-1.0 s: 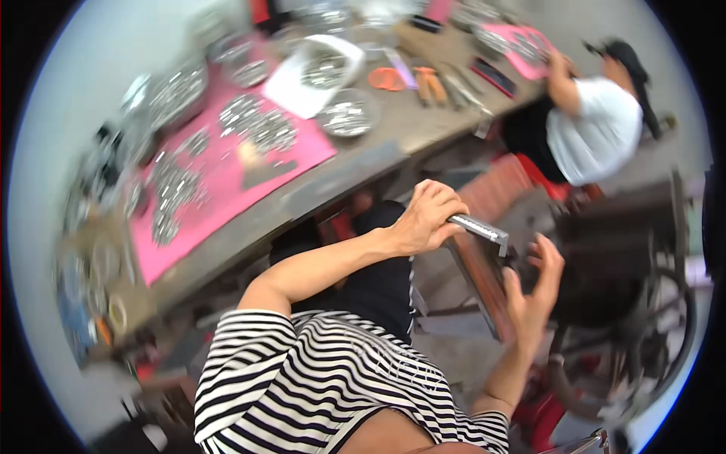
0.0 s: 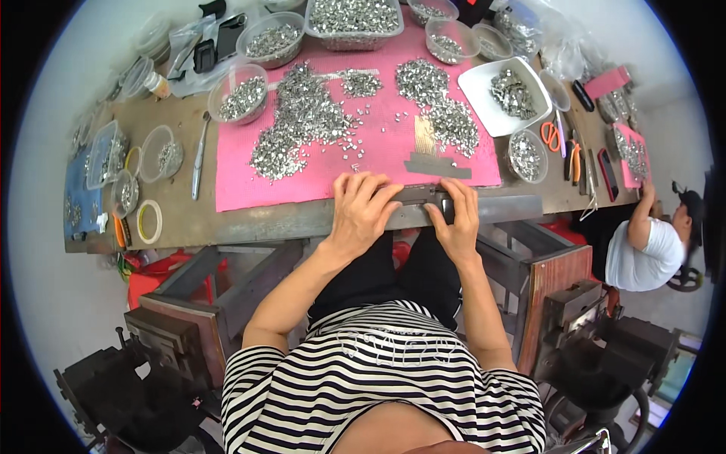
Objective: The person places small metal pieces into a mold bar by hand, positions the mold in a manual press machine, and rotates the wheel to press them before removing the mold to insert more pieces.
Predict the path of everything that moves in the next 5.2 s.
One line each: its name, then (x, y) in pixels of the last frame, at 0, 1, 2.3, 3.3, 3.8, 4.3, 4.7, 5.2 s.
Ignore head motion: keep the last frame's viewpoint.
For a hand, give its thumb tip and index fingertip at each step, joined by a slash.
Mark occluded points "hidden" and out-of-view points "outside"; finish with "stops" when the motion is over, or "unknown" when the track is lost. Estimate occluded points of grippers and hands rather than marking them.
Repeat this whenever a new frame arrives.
long dark metal mold bar: (403, 195) (359, 207) (369, 205) stops
left hand: (396, 204)/(398, 186) (370, 212)/(369, 197) (428, 173)/(433, 166) (440, 158)/(441, 152) (445, 162)/(445, 157) (448, 168)/(447, 165) (415, 165)/(417, 162) (415, 166)/(416, 161)
right hand: (430, 204)/(443, 180) (428, 200)/(440, 181) (472, 157)/(469, 149) (453, 160)/(456, 157) (464, 162)/(466, 158) (460, 161)/(461, 155) (455, 159)/(458, 156) (419, 191)/(420, 186)

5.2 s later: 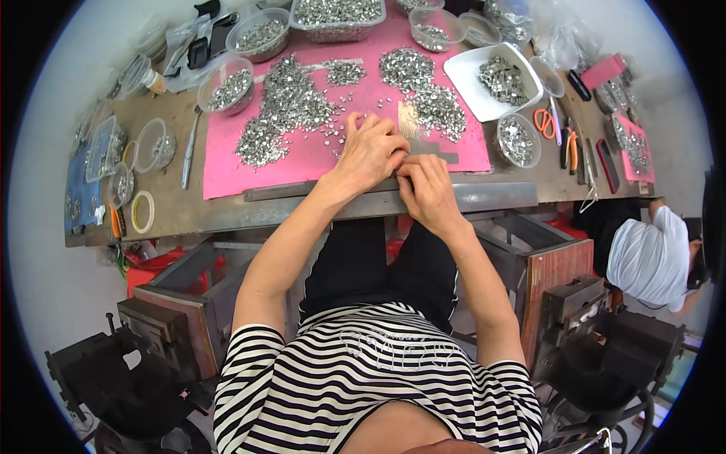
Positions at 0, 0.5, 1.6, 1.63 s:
left hand: (400, 154)/(402, 149) (400, 157)/(402, 151) (382, 183)/(383, 176) (382, 182)/(383, 176)
right hand: (404, 179)/(404, 173) (442, 141)/(442, 135) (418, 168)/(419, 162) (413, 171)/(415, 165)

